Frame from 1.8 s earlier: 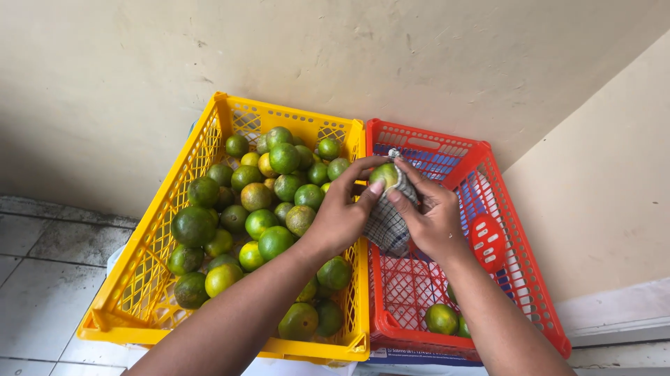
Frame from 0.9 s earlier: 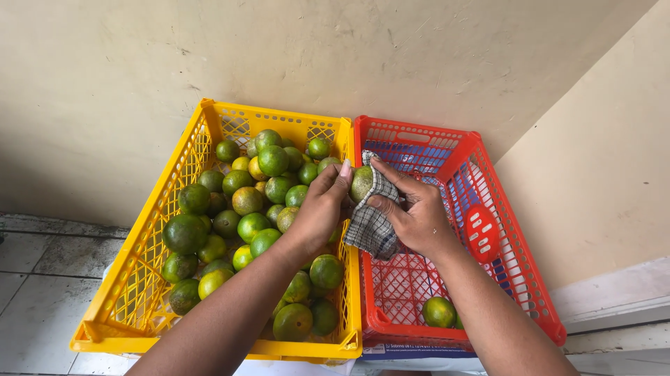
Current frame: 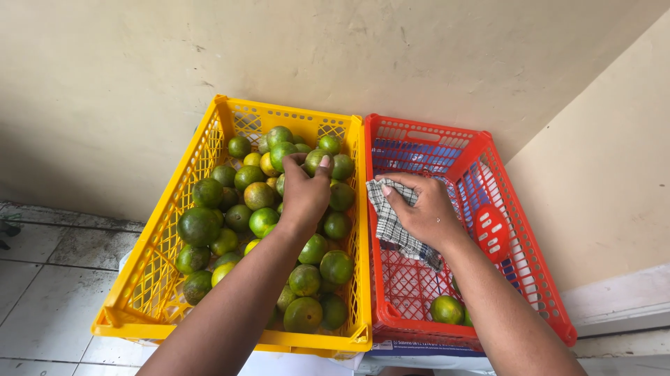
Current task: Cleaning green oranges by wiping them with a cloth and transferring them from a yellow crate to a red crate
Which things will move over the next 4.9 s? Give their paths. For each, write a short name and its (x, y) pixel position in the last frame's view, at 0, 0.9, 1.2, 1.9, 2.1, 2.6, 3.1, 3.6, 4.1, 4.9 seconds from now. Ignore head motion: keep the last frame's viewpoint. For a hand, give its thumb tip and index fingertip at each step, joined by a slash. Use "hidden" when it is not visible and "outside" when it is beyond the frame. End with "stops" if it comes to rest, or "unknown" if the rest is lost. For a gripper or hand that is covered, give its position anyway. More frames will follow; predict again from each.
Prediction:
checkered cloth: (396, 221) (442, 257) (444, 275) (449, 287) (443, 285) (426, 233) (415, 223) (407, 192) (420, 206) (384, 209)
mottled yellow-green orange: (316, 162) (255, 171) stops
green orange: (456, 283) (456, 283) hidden hidden hidden (401, 205) (389, 191) (363, 169) (381, 182) (377, 174)
green orange: (283, 156) (233, 153) stops
left hand: (318, 157)/(306, 156) (297, 155)/(258, 141) (316, 159)/(292, 142) (330, 160)/(315, 146) (335, 161)/(324, 149) (393, 186)/(383, 174) (406, 201)/(393, 178) (371, 168)/(356, 157) (388, 181)/(378, 162) (390, 190)/(380, 156)
right hand: (389, 188)/(377, 177) (409, 224)/(415, 233) (437, 262)/(441, 247) (446, 281)/(463, 270) (423, 282)/(453, 266) (415, 199)/(400, 193) (400, 185)/(388, 172) (429, 183)/(418, 177) (422, 166)/(420, 166) (400, 180)/(388, 154)

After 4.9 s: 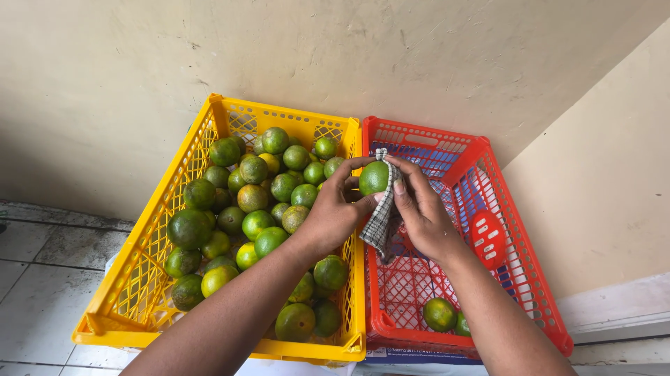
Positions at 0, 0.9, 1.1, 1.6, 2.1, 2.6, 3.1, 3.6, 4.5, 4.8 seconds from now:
green orange: (375, 179) (377, 180) (378, 175) (358, 180) (369, 179) (373, 177) (364, 184) (375, 180) (368, 183) (367, 178)
left hand: (387, 195)/(378, 160) (387, 186)/(373, 174) (370, 170)/(373, 178) (378, 168)/(371, 169) (357, 165)/(365, 155) (378, 176)/(373, 158) (374, 179)/(370, 164) (389, 186)/(374, 160) (355, 161)/(363, 175) (375, 178)/(373, 163)
right hand: (398, 185)/(386, 159) (397, 185)/(385, 156) (393, 185)/(386, 156) (381, 193)/(374, 162) (380, 192)/(381, 159) (392, 187)/(384, 156) (376, 201)/(370, 161) (397, 187)/(380, 153) (378, 196)/(375, 159) (378, 196)/(380, 161)

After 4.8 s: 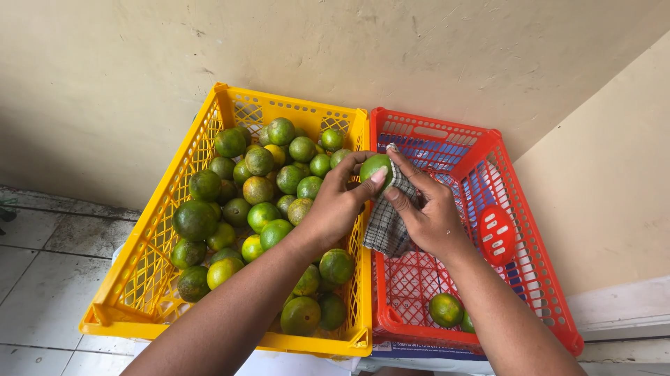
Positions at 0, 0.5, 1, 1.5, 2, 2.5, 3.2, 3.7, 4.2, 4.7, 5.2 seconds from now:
green orange: (376, 171) (373, 173) (371, 172) (375, 177) (380, 177) (385, 181) (381, 179) (385, 176) (387, 185) (386, 179) (375, 184)
left hand: (384, 171)/(381, 155) (380, 165)/(374, 157) (380, 164)/(365, 159) (354, 153)/(370, 160) (365, 151)/(377, 163) (376, 165)/(390, 167) (363, 158)/(373, 166) (385, 172)/(371, 162) (388, 187)/(393, 166) (393, 176)/(386, 169) (367, 155)/(378, 175)
right hand: (387, 190)/(389, 153) (381, 198)/(385, 156) (375, 202)/(384, 157) (379, 199)/(391, 146) (394, 188)/(393, 149) (406, 176)/(390, 149) (382, 196)/(387, 148) (403, 179)/(391, 144) (414, 174)/(391, 149) (406, 175)/(390, 149) (369, 210)/(377, 154)

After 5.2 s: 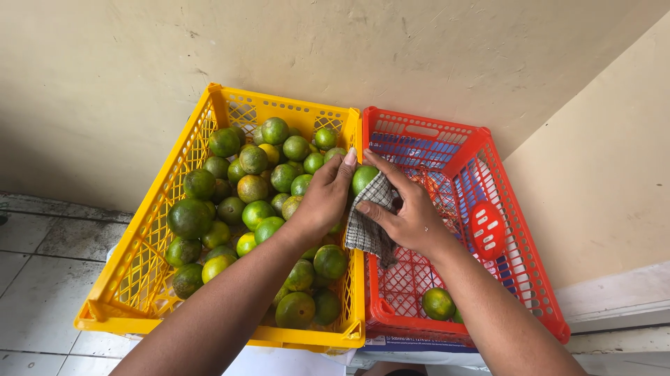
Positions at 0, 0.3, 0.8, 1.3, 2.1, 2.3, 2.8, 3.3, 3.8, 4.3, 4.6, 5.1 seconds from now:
checkered cloth: (370, 217) (382, 209) (389, 213) (375, 211) (387, 211) (388, 209) (389, 211) (369, 211) (376, 218) (370, 211) stops
green orange: (365, 179) (372, 175) (378, 178) (372, 176) (380, 177) (381, 169) (378, 173) (369, 182) (368, 176) (367, 178) (367, 170) (363, 174)
left hand: (357, 151)/(369, 171) (366, 163)/(376, 164) (369, 166)/(373, 160) (363, 160)/(371, 156) (377, 180)/(389, 148) (381, 173)/(381, 149) (378, 176)/(387, 140) (364, 152)/(376, 178) (382, 189)/(367, 149) (354, 154)/(365, 154) (388, 171)/(389, 168) (354, 144)/(363, 167)
right hand: (359, 204)/(366, 150) (392, 175)/(382, 144) (404, 166)/(382, 149) (380, 186)/(379, 149) (399, 174)/(387, 143) (404, 173)/(387, 141) (402, 176)/(390, 149) (355, 215)/(371, 148) (362, 205)/(379, 140) (356, 213)/(379, 141) (356, 209)/(382, 139) (361, 206)/(372, 144)

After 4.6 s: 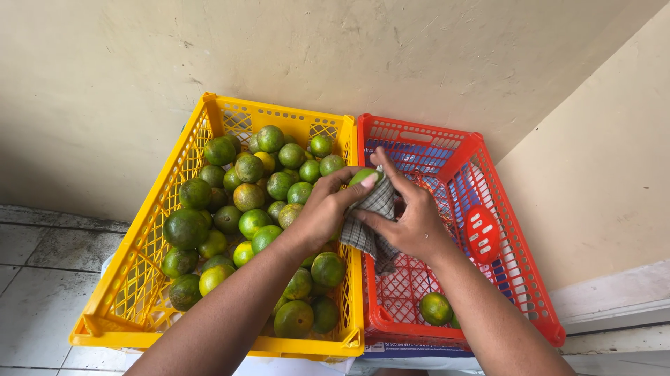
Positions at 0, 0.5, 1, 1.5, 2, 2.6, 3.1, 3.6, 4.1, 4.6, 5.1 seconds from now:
checkered cloth: (368, 217) (371, 218) (371, 215) (372, 217) (369, 211) (379, 208) (388, 210) (371, 222) (400, 216) (399, 220) (433, 264)
green orange: (363, 179) (360, 182) (366, 182) (371, 183) (368, 178) (365, 172) (372, 181) (363, 188) (314, 162) (270, 151) (277, 159)
left hand: (384, 180)/(385, 177) (351, 153)/(360, 175) (361, 168)/(358, 169) (374, 176)/(379, 186) (352, 157)/(365, 163) (362, 167)/(371, 165) (362, 171)/(364, 172) (375, 186)/(374, 173) (315, 155)/(301, 149) (266, 149)/(255, 164) (309, 149)/(310, 150)
right hand: (354, 217)/(378, 148) (358, 214)/(368, 153) (365, 214)/(374, 154) (360, 222)/(375, 154) (358, 218)/(369, 157) (377, 191)/(382, 147) (386, 168)/(375, 196) (360, 216)/(367, 165) (400, 182)/(391, 161) (399, 184)/(388, 177) (398, 240)/(394, 224)

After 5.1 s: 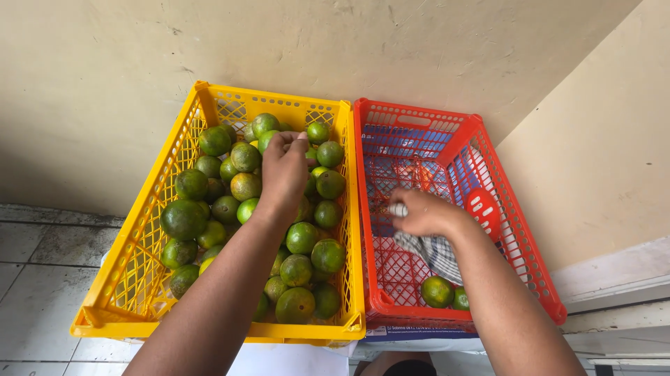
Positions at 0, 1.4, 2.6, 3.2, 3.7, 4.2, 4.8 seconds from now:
checkered cloth: (431, 249) (425, 243) (395, 206) (401, 188) (387, 195) (374, 190) (380, 193)
green orange with yellow patch: (438, 291) (401, 242) (373, 175) (354, 168) (358, 173) (359, 169) (363, 165)
left hand: (303, 135)/(304, 137) (327, 143)/(330, 147) (376, 171)/(372, 161) (352, 150)/(354, 163) (370, 162)/(358, 164) (376, 178)/(359, 155) (368, 165)/(353, 160)
right hand: (396, 226)/(392, 210) (395, 226)/(394, 204) (401, 206)/(388, 145) (416, 170)/(406, 174) (412, 194)/(387, 163) (377, 183)/(367, 149) (374, 189)/(368, 149)

